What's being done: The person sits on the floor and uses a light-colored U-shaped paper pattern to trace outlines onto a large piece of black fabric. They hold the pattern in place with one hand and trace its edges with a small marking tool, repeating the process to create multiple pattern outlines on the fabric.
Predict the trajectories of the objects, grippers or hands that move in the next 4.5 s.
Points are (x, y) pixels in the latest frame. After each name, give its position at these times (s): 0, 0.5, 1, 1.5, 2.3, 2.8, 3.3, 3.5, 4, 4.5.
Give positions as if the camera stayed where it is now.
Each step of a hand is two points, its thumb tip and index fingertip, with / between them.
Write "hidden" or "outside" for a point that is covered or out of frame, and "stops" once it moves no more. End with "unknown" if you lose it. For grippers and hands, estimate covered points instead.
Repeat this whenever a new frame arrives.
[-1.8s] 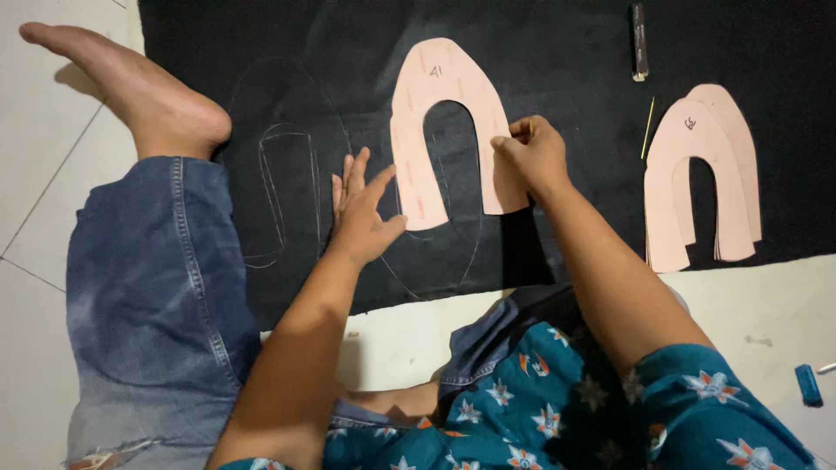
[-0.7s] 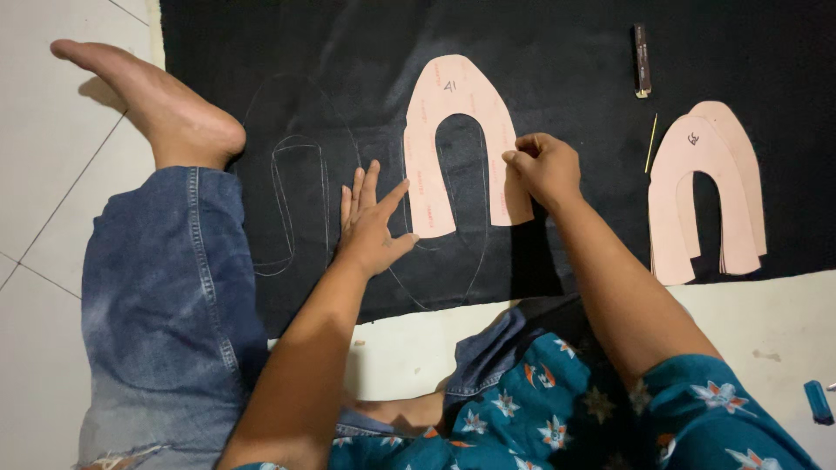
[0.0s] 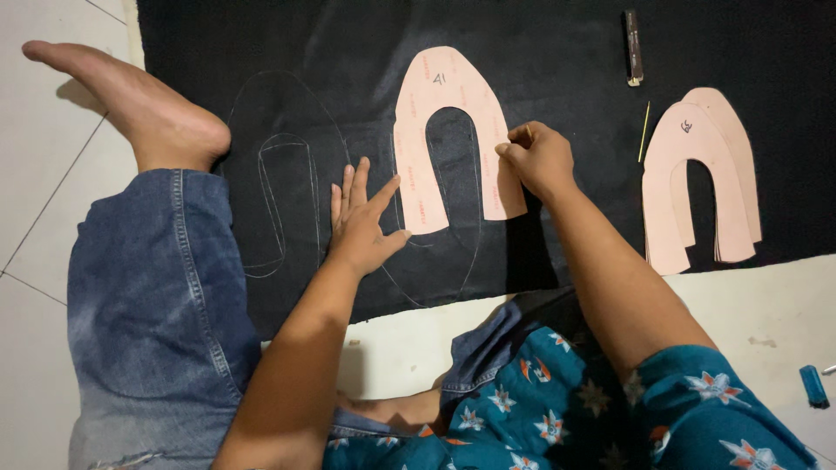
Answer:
left hand: (407, 236)/(399, 181) (405, 236)/(399, 180) (389, 222)/(397, 179) (388, 223)/(398, 181) (347, 242)/(343, 196) (366, 238)/(346, 207) (380, 207)/(372, 171) (397, 239)/(381, 180) (397, 237)/(385, 173) (391, 231)/(386, 171)
right hand: (501, 148)/(512, 139) (501, 147)/(512, 140) (500, 149)/(512, 143) (500, 148)/(512, 142) (497, 125)/(499, 131) (486, 130)/(481, 131) (490, 159)/(499, 125) (495, 165)/(504, 130) (496, 214)/(500, 153) (501, 219)/(500, 156)

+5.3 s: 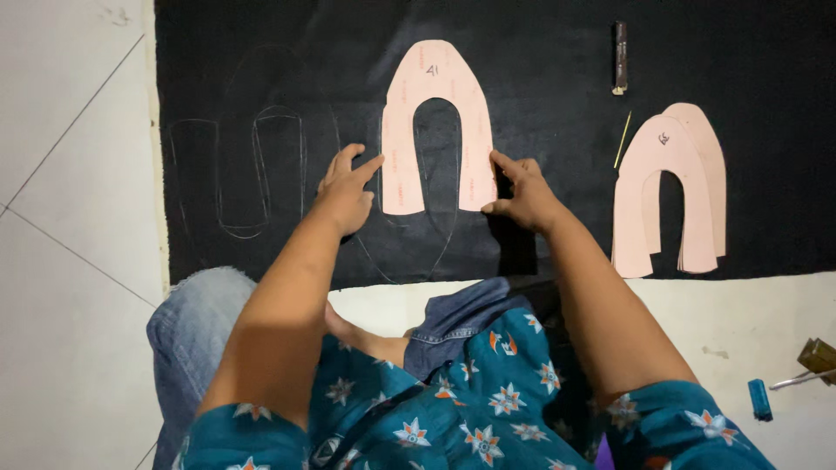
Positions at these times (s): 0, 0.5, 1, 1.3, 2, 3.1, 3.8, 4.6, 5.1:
thin yellow marking tool: hidden hidden hidden hidden hidden hidden hidden (405, 150) (393, 167)
left hand: (366, 199)/(381, 160) (370, 197)/(382, 161) (390, 221)/(377, 157) (387, 221)/(379, 160) (389, 217)/(383, 161) (374, 198)/(383, 159) (380, 199)/(384, 160) (442, 205)/(434, 178) (452, 207)/(445, 183)
right hand: (487, 214)/(493, 153) (487, 213)/(494, 153) (484, 216)/(495, 151) (482, 215)/(493, 152) (481, 215)/(492, 150) (484, 214)/(495, 153) (483, 215)/(494, 154) (407, 138)/(405, 138) (397, 172)/(394, 168)

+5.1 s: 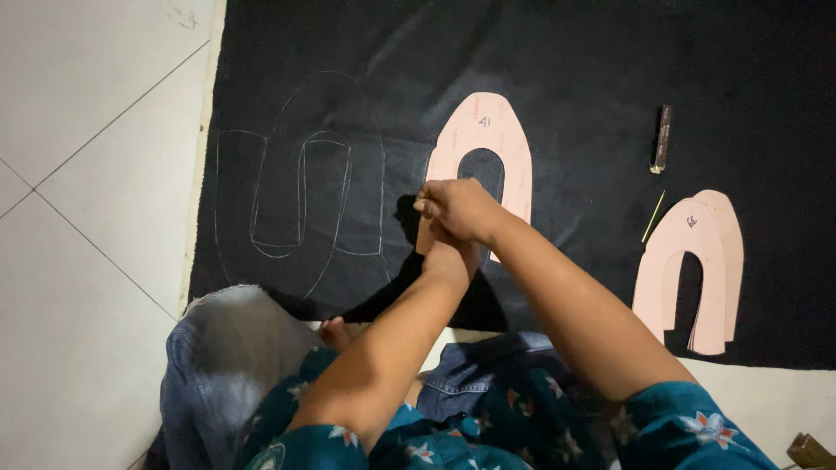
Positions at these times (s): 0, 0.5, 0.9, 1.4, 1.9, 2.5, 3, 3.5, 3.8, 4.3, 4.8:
thin yellow marking tool: (422, 200) (432, 175) (451, 122) (484, 89) (510, 104) (531, 189) (525, 247) (523, 256) (525, 189) (523, 262) (525, 265)
left hand: (468, 244)/(464, 219) (464, 221)/(450, 219) (446, 216)/(455, 178) (458, 228)/(497, 193) (445, 241)/(498, 197) (447, 224)/(496, 196) (443, 221)/(490, 196) (432, 220)/(484, 194) (430, 221)/(483, 196) (433, 214)/(485, 193) (427, 200)/(441, 175)
right hand: (426, 206)/(422, 201) (442, 182)/(438, 169) (453, 115)/(456, 114) (483, 88)/(485, 82) (515, 102)/(517, 100) (532, 188)/(538, 183) (526, 251)/(526, 247) (528, 260)/(527, 253) (529, 190)/(531, 185) (530, 270)/(528, 263) (532, 270)/(531, 262)

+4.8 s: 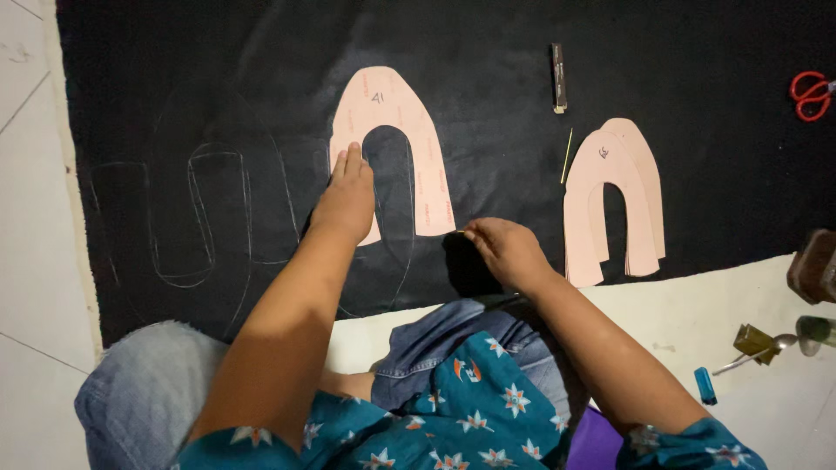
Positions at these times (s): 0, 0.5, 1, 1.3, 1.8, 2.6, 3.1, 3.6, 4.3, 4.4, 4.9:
thin yellow marking tool: (464, 232) (458, 232) (450, 235) (435, 236) (467, 227) (427, 234) (426, 214) (425, 200) (425, 174) (422, 149) (427, 157)
left hand: (355, 191)/(364, 162) (368, 189)/(369, 181) (363, 208)/(364, 180) (360, 206)/(364, 178) (359, 203)/(363, 177) (360, 203)/(365, 175) (358, 208)/(367, 176) (361, 204)/(368, 183) (364, 206)/(371, 186) (364, 206)/(371, 185) (362, 207)/(370, 179)
right hand: (470, 236)/(469, 228) (463, 239)/(460, 229) (453, 239)/(452, 229) (440, 243)/(436, 237) (474, 231)/(472, 223) (432, 237)/(431, 231) (433, 218)/(431, 214) (427, 193)/(432, 190) (429, 166)/(434, 168) (425, 142)/(427, 141) (432, 151)/(437, 151)

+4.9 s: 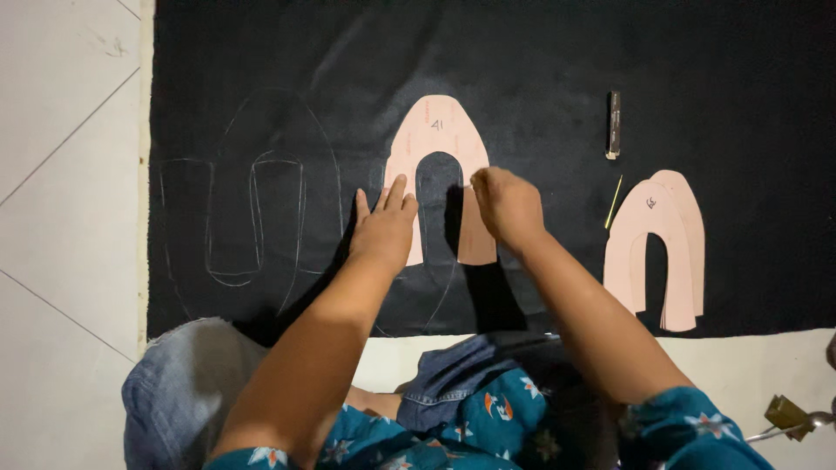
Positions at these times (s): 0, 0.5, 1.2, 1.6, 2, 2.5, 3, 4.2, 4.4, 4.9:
thin yellow marking tool: (470, 184) (432, 152) (423, 199) (456, 151) (421, 200) (421, 173) (431, 238) (430, 258) (427, 259) (418, 264)
left hand: (399, 224)/(410, 197) (398, 223)/(409, 197) (394, 226)/(412, 193) (395, 224)/(410, 197) (394, 228)/(410, 198) (398, 255)/(413, 197) (401, 252)/(412, 203) (400, 251)/(411, 201) (386, 224)/(410, 203) (388, 219)/(408, 202)
right hand: (477, 178)/(480, 178) (437, 149)/(440, 146) (428, 200)/(429, 195) (461, 141)/(463, 140) (424, 205)/(424, 199) (424, 174)/(425, 168) (435, 237)/(432, 233) (439, 265)/(435, 260) (440, 265)/(435, 258) (431, 272)/(424, 263)

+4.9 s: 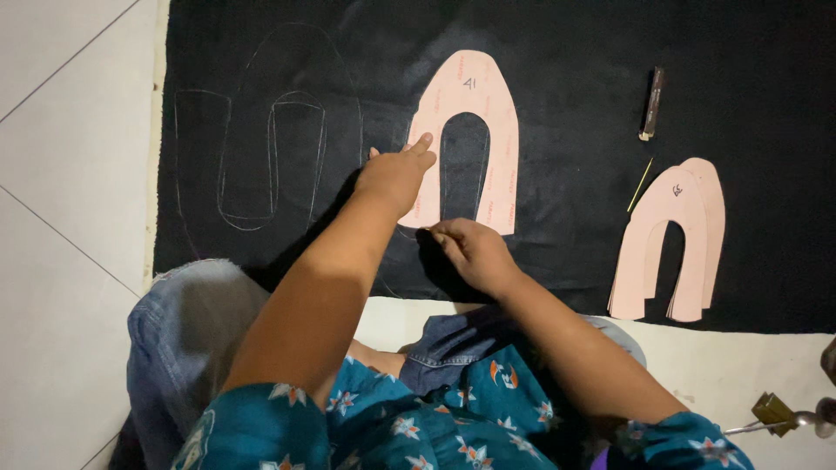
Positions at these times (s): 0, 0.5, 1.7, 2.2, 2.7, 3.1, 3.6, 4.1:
pink U-shaped paper pattern marked 41: (468, 99) (468, 99) (468, 99) (468, 99) (468, 99) (468, 99) (468, 96) (406, 124)
thin yellow marking tool: (428, 230) (407, 228) (411, 198) (408, 195) (406, 199) (426, 103) (533, 152) (502, 190)
left hand: (402, 181)/(424, 166) (404, 173)/(430, 163) (411, 186)/(411, 164) (461, 204)/(457, 171) (444, 196)/(435, 166) (437, 213)/(439, 191) (419, 178)/(407, 158) (352, 198)/(358, 179)
right hand: (442, 239)/(435, 229) (423, 241)/(412, 229) (410, 201)/(407, 199) (409, 193)/(406, 192) (414, 208)/(405, 200) (420, 101)/(420, 102) (527, 142)/(533, 134) (480, 188)/(481, 189)

